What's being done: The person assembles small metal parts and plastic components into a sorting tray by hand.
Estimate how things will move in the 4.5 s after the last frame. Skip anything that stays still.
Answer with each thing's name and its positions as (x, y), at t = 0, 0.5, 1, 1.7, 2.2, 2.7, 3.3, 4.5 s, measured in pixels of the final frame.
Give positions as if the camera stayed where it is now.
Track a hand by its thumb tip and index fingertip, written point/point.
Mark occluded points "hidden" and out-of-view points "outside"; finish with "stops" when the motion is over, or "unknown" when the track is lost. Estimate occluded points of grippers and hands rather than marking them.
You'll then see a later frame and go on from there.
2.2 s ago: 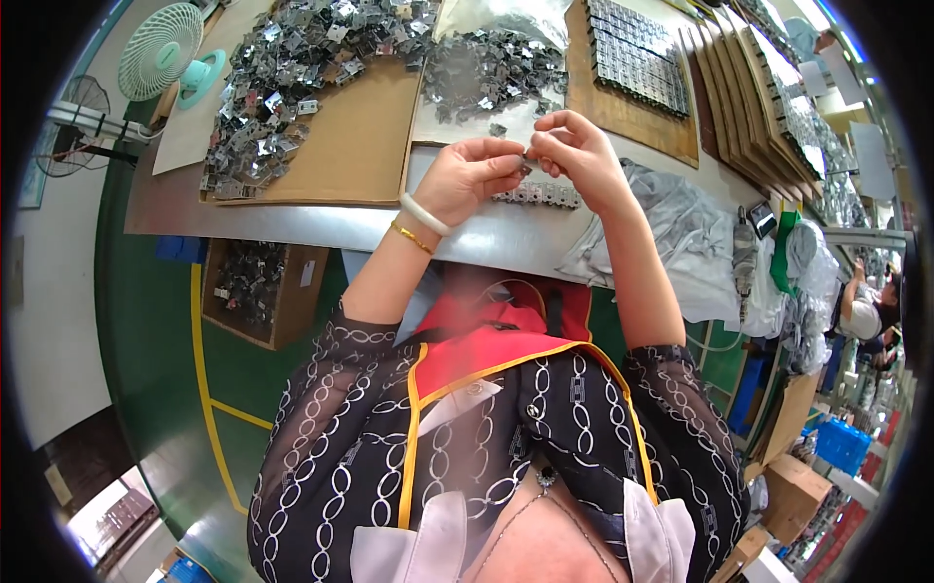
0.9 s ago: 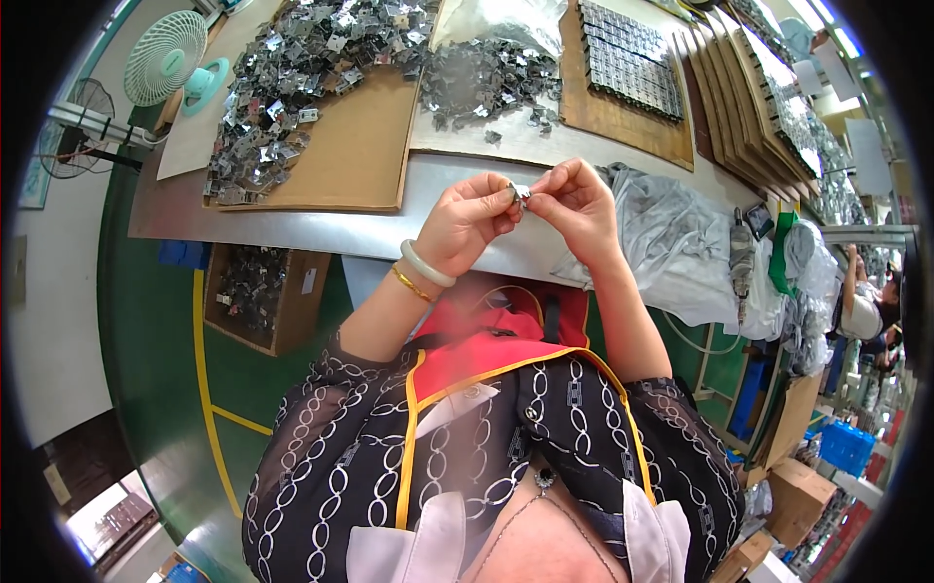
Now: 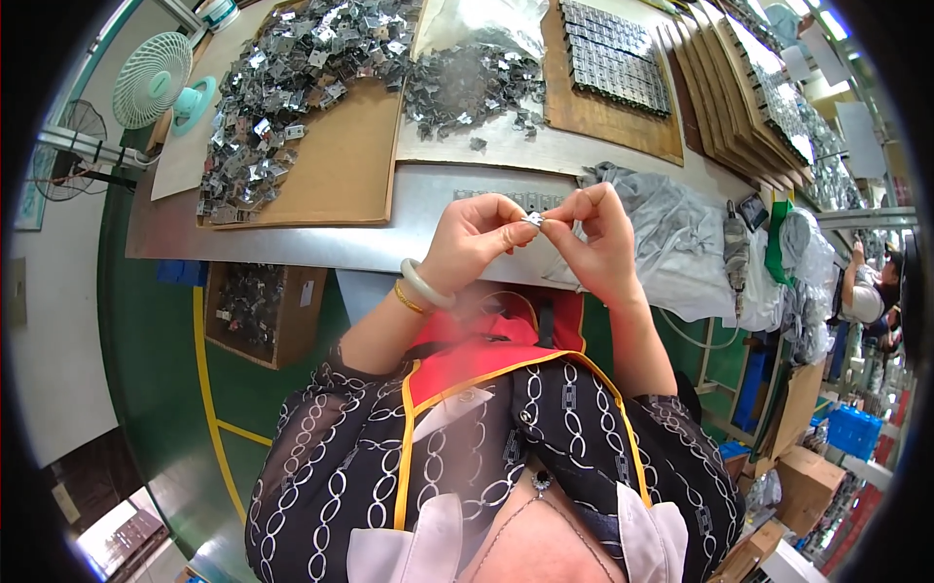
small dark metal clip: (534, 220) (543, 214) (533, 221) (513, 226) (552, 233) (591, 255) (579, 244) (528, 245)
square metal bracket: hidden hidden hidden hidden hidden hidden (350, 155) (488, 228)
left hand: (530, 229)/(526, 232) (536, 223)/(534, 224) (524, 237)/(523, 228) (304, 136)/(305, 135) (305, 133)/(304, 136) (327, 175)/(327, 164) (352, 164)/(346, 143) (477, 231)/(488, 216)
right hand: (549, 223)/(578, 216) (555, 219)/(579, 233) (539, 230)/(544, 219) (520, 228)/(539, 211) (557, 236)/(575, 221) (592, 258)/(613, 248) (585, 249)/(606, 241) (534, 245)/(553, 229)

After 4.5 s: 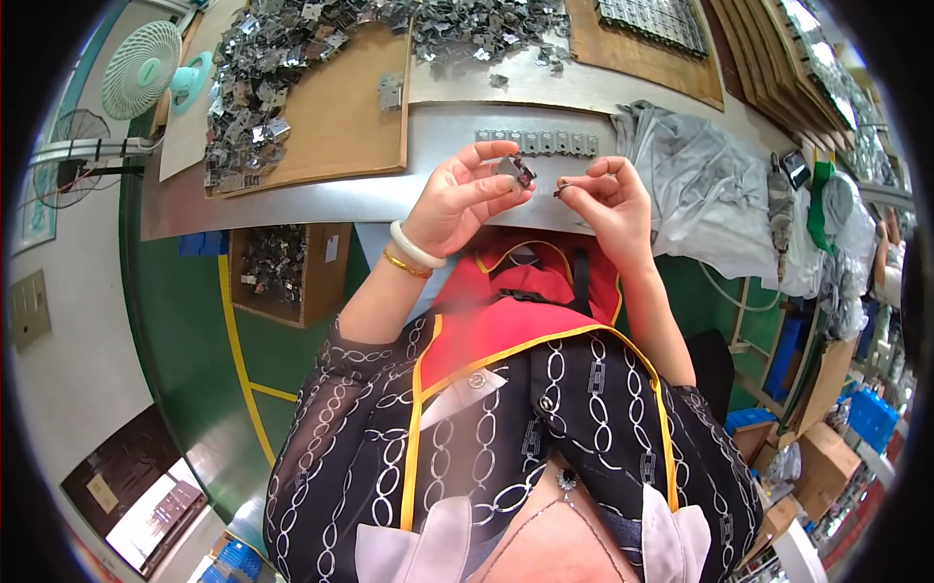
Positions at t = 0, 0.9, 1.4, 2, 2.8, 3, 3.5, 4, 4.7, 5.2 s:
small dark metal clip: (560, 189) (549, 174) hidden hidden hidden hidden hidden hidden hidden hidden
square metal bracket: (515, 171) (536, 180) (546, 172) (551, 173) (548, 211) (537, 225) (453, 137) (469, 150) hidden hidden
small dark metal clip: hidden hidden hidden hidden hidden hidden hidden hidden (517, 141) (516, 165)
left hand: (502, 175)/(514, 157) (534, 191)/(533, 170) (538, 189)/(536, 173) (546, 194)/(548, 177) (536, 220)/(545, 218) (523, 235)/(532, 226) (459, 142)/(444, 135) (487, 165)/(483, 135) (497, 140)/(499, 128) (508, 176)/(513, 166)
right hand: (568, 189)/(588, 172) (555, 182)/(584, 176) (554, 180)/(577, 175) (554, 182)/(569, 175) (543, 219)/(548, 197) (529, 227)/(532, 208) (599, 149)/(609, 121) (576, 154)/(579, 126) (520, 127)/(516, 126) (522, 173)/(526, 153)

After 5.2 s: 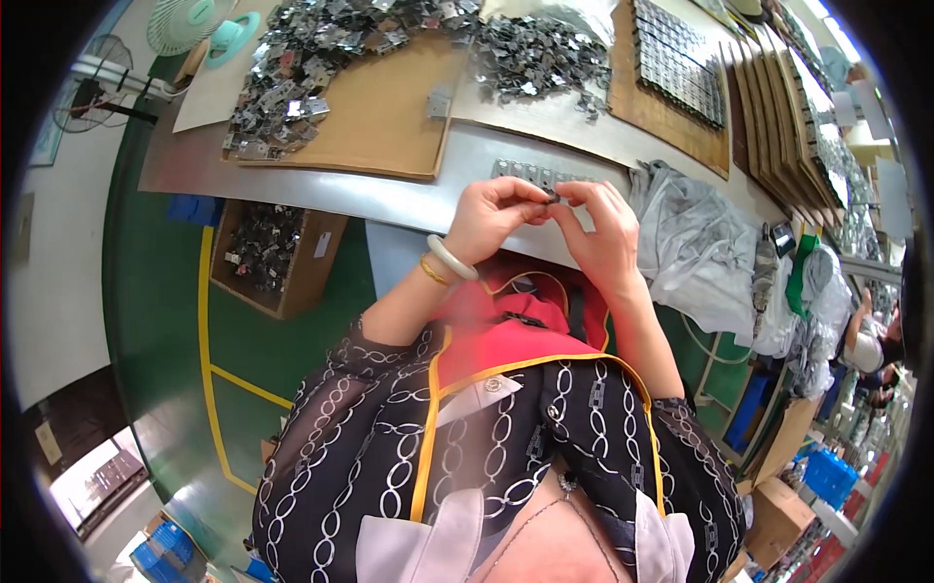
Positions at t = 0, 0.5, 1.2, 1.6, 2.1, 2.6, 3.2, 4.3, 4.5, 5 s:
small dark metal clip: (550, 197) (562, 208) (578, 202) (577, 181) hidden hidden hidden hidden hidden hidden
square metal bracket: (438, 111) (446, 102) (458, 89) (557, 177) (572, 178) (579, 182) (578, 196) (508, 169) hidden hidden
left hand: (538, 205)/(544, 197) (438, 82)/(426, 76) (457, 99)/(451, 79) (546, 189)/(551, 163) (562, 194)/(564, 175) (565, 199)/(569, 183) (559, 210)/(572, 198) (513, 187)/(511, 165) (482, 158)/(476, 148) (510, 162)/(490, 149)
right hand: (555, 205)/(565, 188) (571, 208)/(586, 195) (584, 200)/(602, 190) (585, 183)/(609, 181) (577, 188)/(601, 187) (577, 188)/(596, 190) (566, 206)/(573, 180) (613, 201)/(626, 180) (617, 201)/(630, 184) (592, 114)/(608, 113)

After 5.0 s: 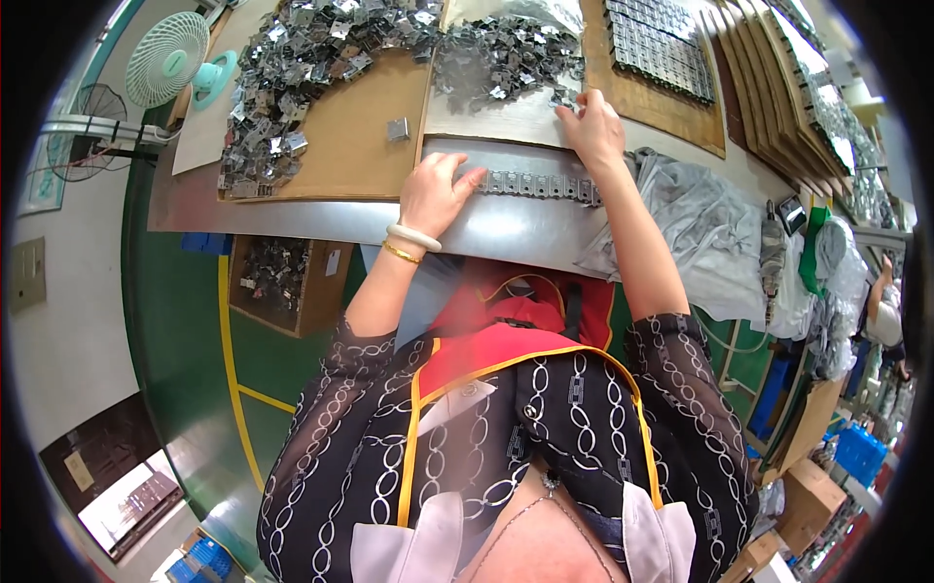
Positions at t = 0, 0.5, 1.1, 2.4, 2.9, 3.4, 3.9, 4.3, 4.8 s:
small dark metal clip: (574, 106) (561, 190) (556, 217) (558, 206) (559, 211) (547, 187) hidden hidden hidden
square metal bracket: (398, 130) (398, 130) (398, 130) (385, 152) (364, 176) (509, 191) (525, 189) (539, 186) (543, 186)
left hand: (483, 172)/(464, 160) (534, 192)/(545, 165) (548, 233)/(547, 221) (375, 143)/(396, 130) (357, 180)/(368, 169) (500, 199)/(501, 174) (528, 205)/(530, 186) stops
right hand: (567, 108)/(584, 104) (566, 182)/(567, 162) (560, 209)/(567, 188) (564, 208)/(572, 193) (566, 211)/(574, 198) (553, 186)/(572, 184) (547, 196)/(567, 199) (545, 192)/(562, 198) (544, 191)/(564, 192)

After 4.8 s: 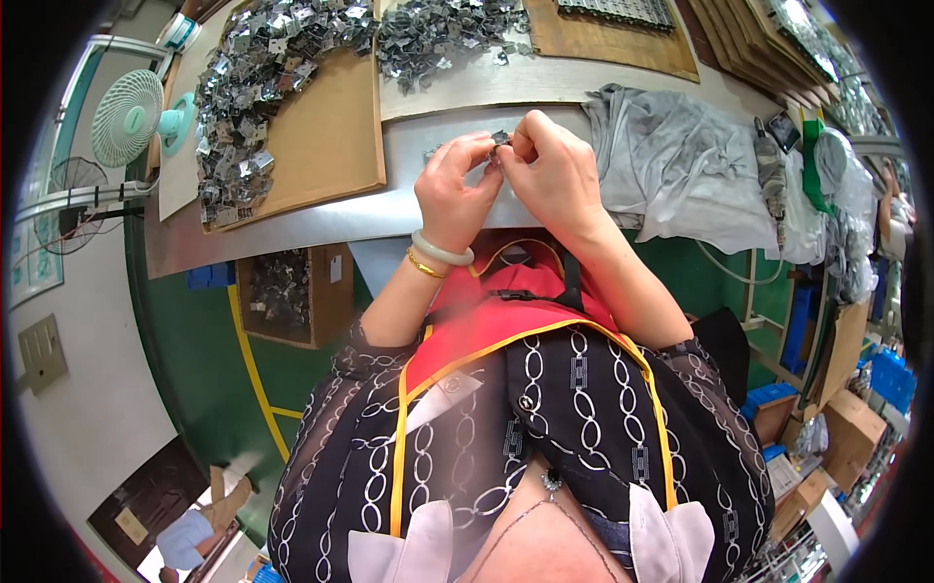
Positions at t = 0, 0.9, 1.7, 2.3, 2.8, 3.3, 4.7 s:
square metal bracket: (499, 140) (502, 149) (513, 192) (482, 169) (489, 187) (419, 161) hidden
left hand: (497, 159)/(491, 145) (493, 171)/(491, 155) (499, 212)/(504, 199) (487, 187)/(485, 153) (486, 202)/(485, 186) (432, 167)/(423, 148) (447, 171)/(440, 143)
right hand: (506, 147)/(527, 142) (509, 152)/(521, 127) (509, 206)/(508, 182) (495, 166)/(483, 153) (493, 207)/(491, 157) (670, 156)/(620, 182) (659, 145)/(633, 156)

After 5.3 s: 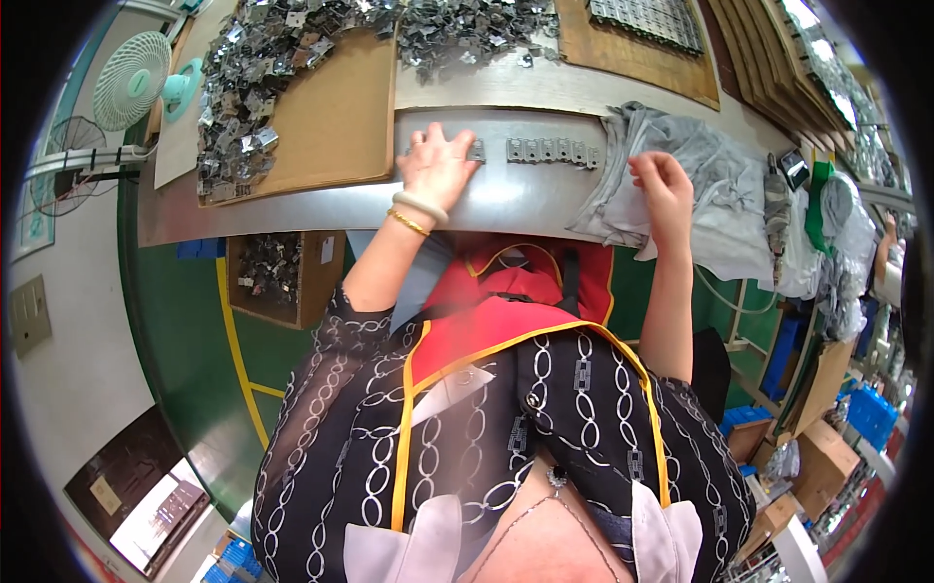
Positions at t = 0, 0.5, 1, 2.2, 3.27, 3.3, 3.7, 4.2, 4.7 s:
row of assembled metal parts: (543, 150) (535, 156) (513, 152) (654, 61) (652, 43) stops
left hand: (474, 165)/(471, 143) (468, 168)/(464, 146) (490, 163)/(487, 140) (628, 74)/(631, 47) (604, 38)/(590, 16) (600, 40)/(586, 16) (512, 81)/(505, 60) (463, 167)/(461, 153) (462, 179)/(464, 169)
right hand: (641, 159)/(637, 157) (562, 172)/(567, 137) (537, 169)/(541, 137) (654, 88)/(662, 61) (702, 71)/(709, 66) (703, 74)/(709, 69) (654, 102)/(662, 88) (573, 57)/(594, 27) (562, 17)/outside

